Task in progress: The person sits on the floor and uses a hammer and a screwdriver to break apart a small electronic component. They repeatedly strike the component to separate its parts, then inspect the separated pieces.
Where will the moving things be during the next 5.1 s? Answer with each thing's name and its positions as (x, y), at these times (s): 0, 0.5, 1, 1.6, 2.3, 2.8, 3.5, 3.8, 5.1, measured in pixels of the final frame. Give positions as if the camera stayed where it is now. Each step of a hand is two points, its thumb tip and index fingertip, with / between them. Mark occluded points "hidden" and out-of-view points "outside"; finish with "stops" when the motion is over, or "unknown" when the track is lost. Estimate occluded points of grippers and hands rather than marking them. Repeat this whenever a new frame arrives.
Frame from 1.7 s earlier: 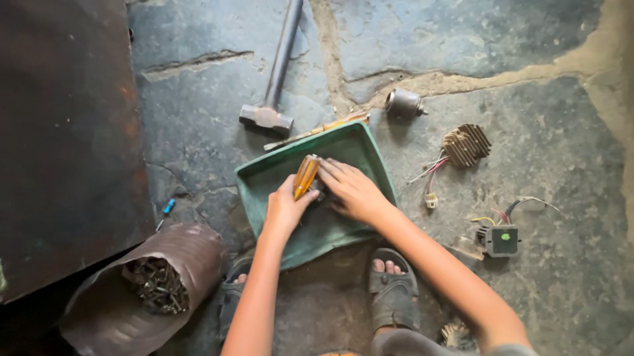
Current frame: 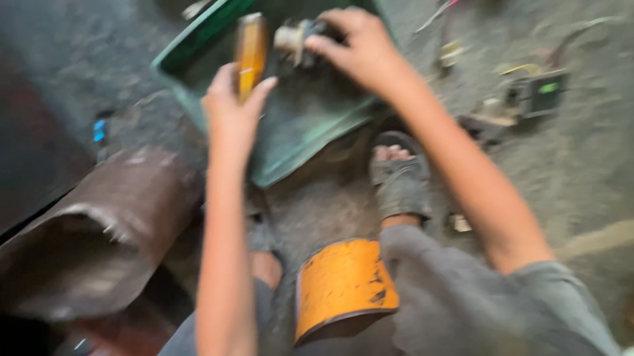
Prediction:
large orange-handled screwdriver: (248, 79) (243, 89) (202, 58) (227, 68) (227, 61) (289, 26) (414, 55) hidden hidden
small metal and black electronic component: (300, 43) (306, 62) (309, 55) (313, 44) (326, 37) (326, 37) (326, 37) (326, 37) (284, 44)
green plastic tray: (282, 74) (282, 74) (282, 74) (282, 74) (308, 79) (292, 70) stops
left hand: (268, 79)/(244, 70) (239, 43)/(229, 48) (240, 52)/(225, 48) (267, 71)/(242, 56) (267, 65)/(237, 44) (345, 13)/outside outside unknown

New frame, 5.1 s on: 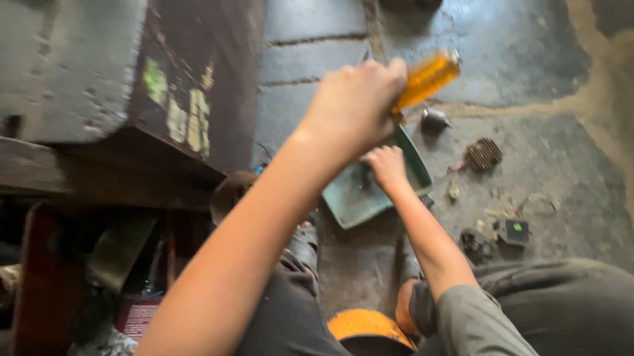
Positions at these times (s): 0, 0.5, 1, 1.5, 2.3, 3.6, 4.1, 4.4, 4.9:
large orange-handled screwdriver: (401, 94) (388, 84) (376, 75) (380, 79) (381, 89) hidden (340, 117) (385, 122) (408, 131)
small metal and black electronic component: (369, 170) (367, 184) (363, 176) (365, 161) (366, 169) (377, 172) stops
right hand: (373, 163)/(362, 157) (358, 195)/(373, 159) (355, 174)/(359, 173) (366, 153)/(371, 166) (368, 155)/(368, 161) (385, 163)/(386, 155) (411, 125)/(424, 121) unknown

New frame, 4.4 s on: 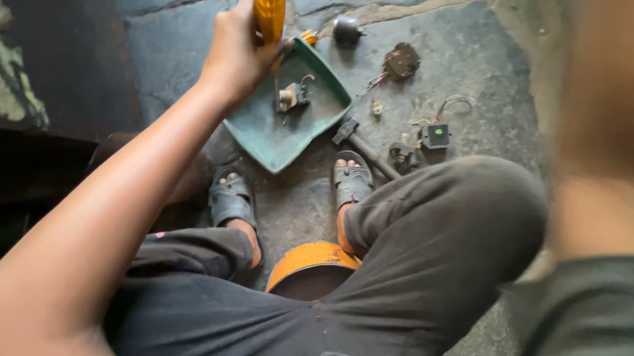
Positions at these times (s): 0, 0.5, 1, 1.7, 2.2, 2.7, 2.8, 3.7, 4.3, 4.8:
large orange-handled screwdriver: (271, 35) (306, 44) (309, 39) (312, 45) (311, 35) (302, 43) (306, 41) (301, 45) (315, 51) (300, 51)
wooden-handled ball-peen hammer: (371, 155) (371, 155) (371, 155) (368, 151) (368, 157) (384, 117) (422, 72) (378, 122) (373, 75) (394, 155)
left hand: (290, 41)/(271, 17) (313, 53)/(306, 27) (320, 46)/(306, 22) (319, 53)/(314, 26) (318, 46)/(314, 21) (312, 47)/(310, 28) (317, 50)/(313, 24) (309, 50)/(308, 28) (322, 56)/(325, 40) (307, 53)/(302, 32)

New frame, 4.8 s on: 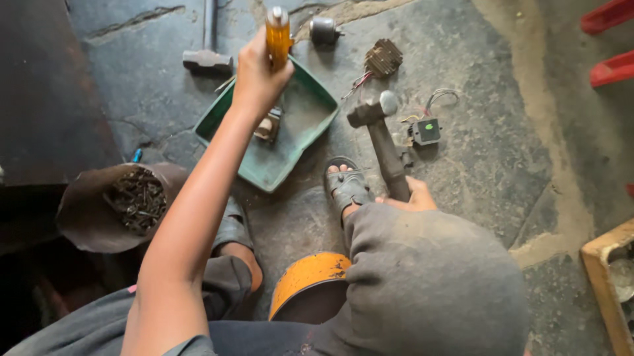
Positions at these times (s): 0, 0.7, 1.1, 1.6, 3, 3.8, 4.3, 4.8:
large orange-handled screwdriver: (278, 57) (247, 64) (250, 117) (268, 118) (246, 104) (262, 96) (263, 103) (268, 104)
wooden-handled ball-peen hammer: (388, 158) (379, 174) (367, 180) (372, 181) (371, 183) (370, 185) (363, 185) (370, 184)
left hand: (286, 59)/(278, 37) (253, 75)/(234, 56) (272, 120)/(258, 115) (281, 123)/(264, 113) (261, 98)/(246, 86) (274, 97)/(251, 59) (274, 109)/(250, 80) (281, 112)/(256, 74)
right hand: (380, 202)/(386, 189) (376, 212)/(380, 205) (368, 212)/(369, 206) (369, 212)/(369, 205) (368, 213)/(370, 213) (364, 213)/(366, 203) (359, 217)/(361, 215) (365, 216)/(365, 208)

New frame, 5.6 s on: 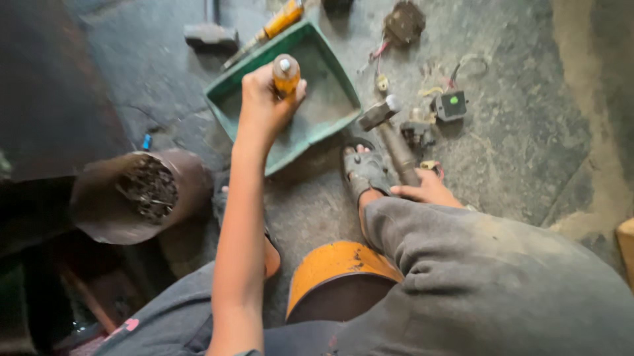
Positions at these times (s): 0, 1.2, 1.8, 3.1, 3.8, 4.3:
large orange-handled screwdriver: (284, 87) (308, 45) (298, 48) (297, 62) (298, 65) (269, 58)
wooden-handled ball-peen hammer: (398, 150) (401, 86) (374, 115) outside (394, 87) (372, 110)
left hand: (303, 84)/(293, 79) (315, 59)/(308, 45) (309, 59)/(297, 43) (310, 70)/(300, 61) (309, 72)/(293, 60) (287, 51)/(266, 32)
right hand: (393, 187)/(398, 182) (354, 133)/(377, 109) (340, 149)/(360, 134) (364, 107)/(394, 99) (363, 148)/(383, 133) (349, 168)/(368, 156)

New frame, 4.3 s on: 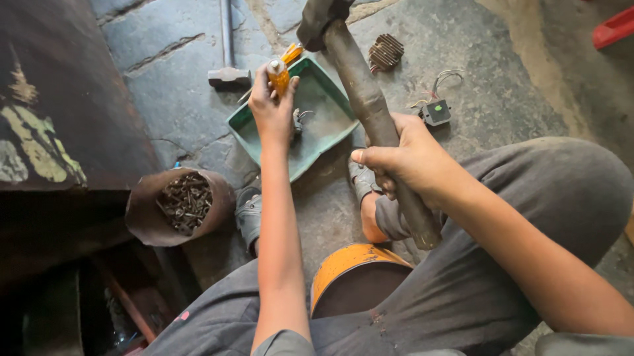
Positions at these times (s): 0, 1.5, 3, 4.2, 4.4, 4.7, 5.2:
large orange-handled screwdriver: (280, 87) (294, 84) (280, 96) (298, 92) (302, 92) (300, 107) (276, 96)
wooden-handled ball-peen hammer: (371, 109) (365, 110) (373, 100) (350, 124) (354, 81) (342, 129) (383, 121)
left hand: (295, 80)/(277, 67) (305, 85)/(290, 62) (295, 95)/(279, 78) (309, 92)/(297, 84) (315, 92)/(302, 87) (307, 107)/(301, 105) (288, 96)/(279, 93)
right hand: (358, 157)/(372, 147) (346, 144)/(354, 130) (362, 150)/(370, 137) (333, 152)/(349, 145) (340, 116)/(346, 96) (335, 166)/(340, 153) (355, 135)/(369, 131)

